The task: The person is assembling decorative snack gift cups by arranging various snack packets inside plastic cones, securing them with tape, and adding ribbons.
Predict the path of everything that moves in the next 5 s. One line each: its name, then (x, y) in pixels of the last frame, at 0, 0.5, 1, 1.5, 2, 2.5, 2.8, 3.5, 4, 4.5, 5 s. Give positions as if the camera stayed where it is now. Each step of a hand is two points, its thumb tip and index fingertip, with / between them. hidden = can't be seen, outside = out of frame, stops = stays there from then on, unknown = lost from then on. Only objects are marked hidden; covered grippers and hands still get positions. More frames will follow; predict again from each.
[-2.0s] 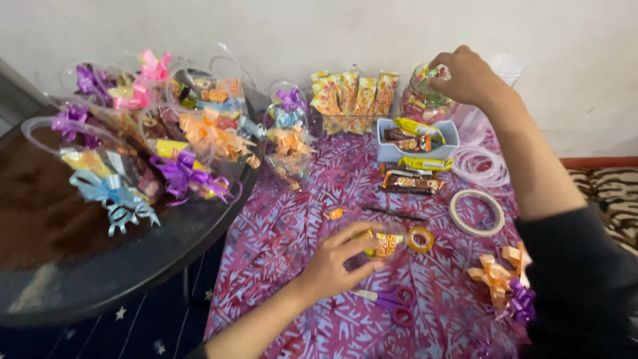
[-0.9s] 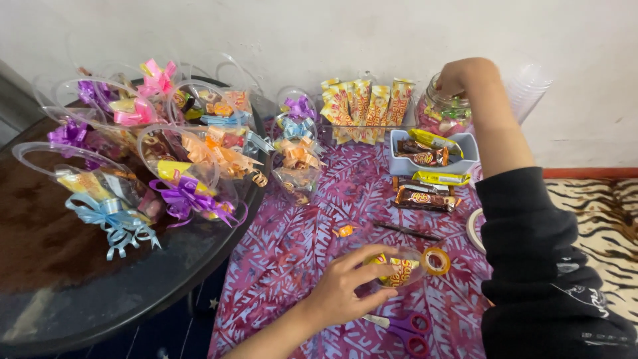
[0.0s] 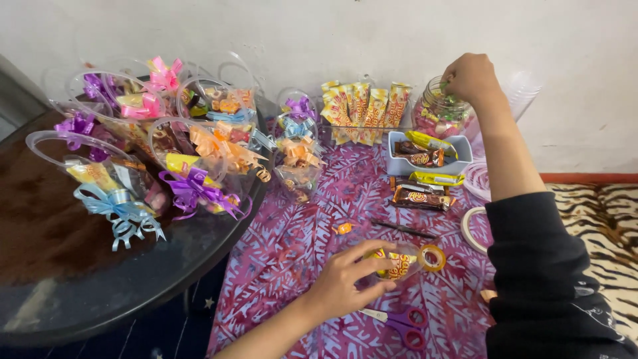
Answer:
clear plastic cup with snacks: (394, 263) (395, 264) (396, 262) (395, 266) (406, 288) (405, 283) (398, 269) stops
handful of wrapped candies: (448, 88) (460, 81) (399, 172) (378, 213) stops
orange wrapped candy: (343, 228) (343, 228) (343, 228) (343, 228) (343, 228) (342, 230) (363, 212) hidden hidden hidden hidden
left hand: (394, 284)/(395, 266) (396, 284)/(397, 267) (397, 281)/(397, 265) (396, 285)/(398, 267) (408, 309)/(411, 297) (406, 302)/(409, 290) (401, 293)/(402, 269) (401, 283)/(396, 263) (397, 277)/(394, 262) stops
right hand: (449, 91)/(442, 88) (457, 67)/(456, 59) (396, 171)/(388, 164) (386, 198)/(375, 193) (364, 249)/(358, 249) (337, 238)/(340, 234) (362, 217)/(357, 215) (401, 221)/(395, 215) (398, 208)/(397, 205) (406, 213)/(402, 205) (420, 259)/(413, 232)

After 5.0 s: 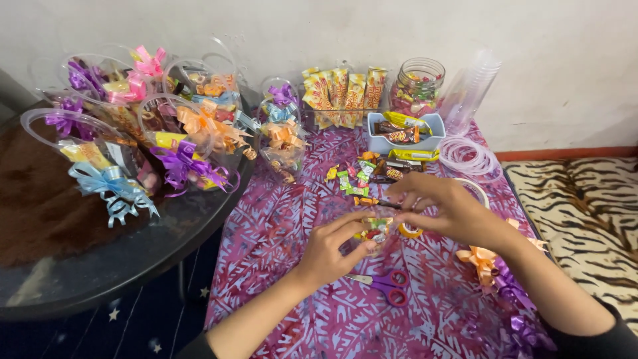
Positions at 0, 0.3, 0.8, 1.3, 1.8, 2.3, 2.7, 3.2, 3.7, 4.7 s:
clear plastic ring handle: hidden hidden hidden (460, 154) (467, 156) (495, 150) (387, 216) (390, 210) (386, 217) (387, 222)
right hand: (394, 221)/(387, 198) (371, 253)/(368, 238) (419, 194)/(410, 190) (458, 166)/(456, 162) (471, 157)/(471, 154) (508, 130)/(506, 131) (410, 215)/(413, 204) (404, 217)/(407, 213) (405, 222)/(411, 218) (404, 224)/(407, 221)

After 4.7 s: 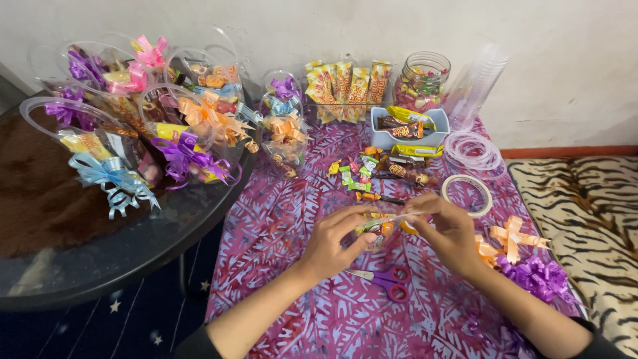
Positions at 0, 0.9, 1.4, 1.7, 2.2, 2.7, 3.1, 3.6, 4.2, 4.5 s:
clear plastic ring handle: (389, 217) (387, 215) (388, 217) (387, 214) (381, 215) (379, 215) (381, 217) (378, 215) (379, 210) (378, 208)
left hand: (378, 233)/(375, 224) (377, 236)/(376, 209) (378, 236)/(381, 211) (378, 236)/(383, 225) (375, 227)/(376, 218) (375, 229)/(366, 232) stops
right hand: (407, 220)/(409, 216) (399, 217)/(402, 216) (399, 221)/(403, 219) (400, 223)/(404, 222) (402, 217)/(403, 207) (391, 236)/(393, 225) (391, 227)/(394, 228) (387, 241)/(388, 230) (402, 219)/(402, 235) (404, 212)/(393, 214)

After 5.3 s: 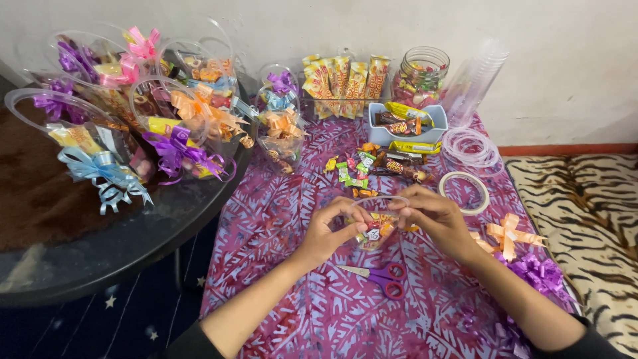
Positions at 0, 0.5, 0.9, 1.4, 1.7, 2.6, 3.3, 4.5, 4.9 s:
right hand: (401, 212)/(390, 207) (397, 217)/(384, 212) (388, 239)/(387, 224) (386, 232)/(384, 217) (387, 230)/(388, 227) (406, 217)/(396, 220) (403, 218)/(402, 213) (392, 236)/(388, 224) (397, 242)/(396, 234)

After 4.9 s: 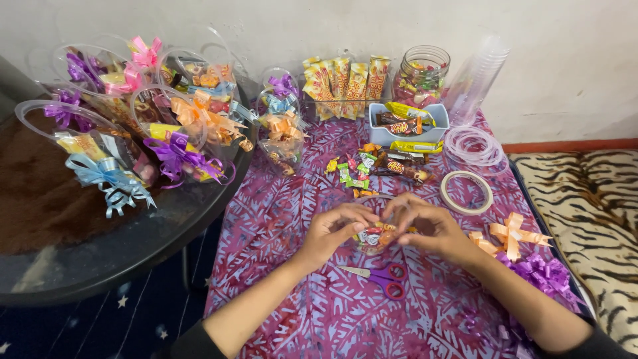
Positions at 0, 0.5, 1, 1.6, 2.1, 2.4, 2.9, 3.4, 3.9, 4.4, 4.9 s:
left hand: (366, 224)/(369, 224) (363, 222)/(371, 229) (363, 220)/(369, 219) (366, 223)/(364, 224) (366, 226)/(366, 221) (366, 226)/(366, 222) (368, 227)/(369, 225) (372, 243)/(367, 237) (370, 234)/(365, 238) stops
right hand: (395, 242)/(393, 234) (398, 222)/(384, 214) (404, 223)/(383, 220) (402, 221)/(398, 189) (403, 221)/(396, 201) (406, 226)/(398, 201) (391, 240)/(393, 214) (393, 233)/(395, 232) (396, 235)/(399, 230) (400, 223)/(396, 219) (401, 227)/(397, 229)

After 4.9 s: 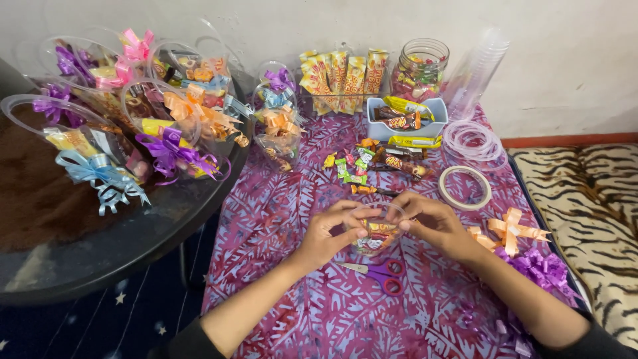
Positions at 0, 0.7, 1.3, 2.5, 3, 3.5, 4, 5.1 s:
clear plastic cup with snacks: (374, 234) (372, 236) (372, 237) (356, 227) (355, 224) stops
small yellow tape roll: (410, 220) (410, 220) (410, 220) (410, 220) (410, 220) (410, 220) (408, 215) (404, 206)
left hand: (368, 232)/(363, 235) (368, 233)/(368, 234) (368, 223)/(349, 233) (353, 210)/(356, 199) (368, 227)/(363, 218) (366, 227)/(361, 213) stops
right hand: (399, 224)/(395, 226) (388, 241)/(391, 238) (380, 228)/(397, 236) (368, 251)/(369, 245) (368, 249)/(371, 245) (420, 205)/(413, 197) (405, 227)/(403, 205) (401, 222)/(397, 193)

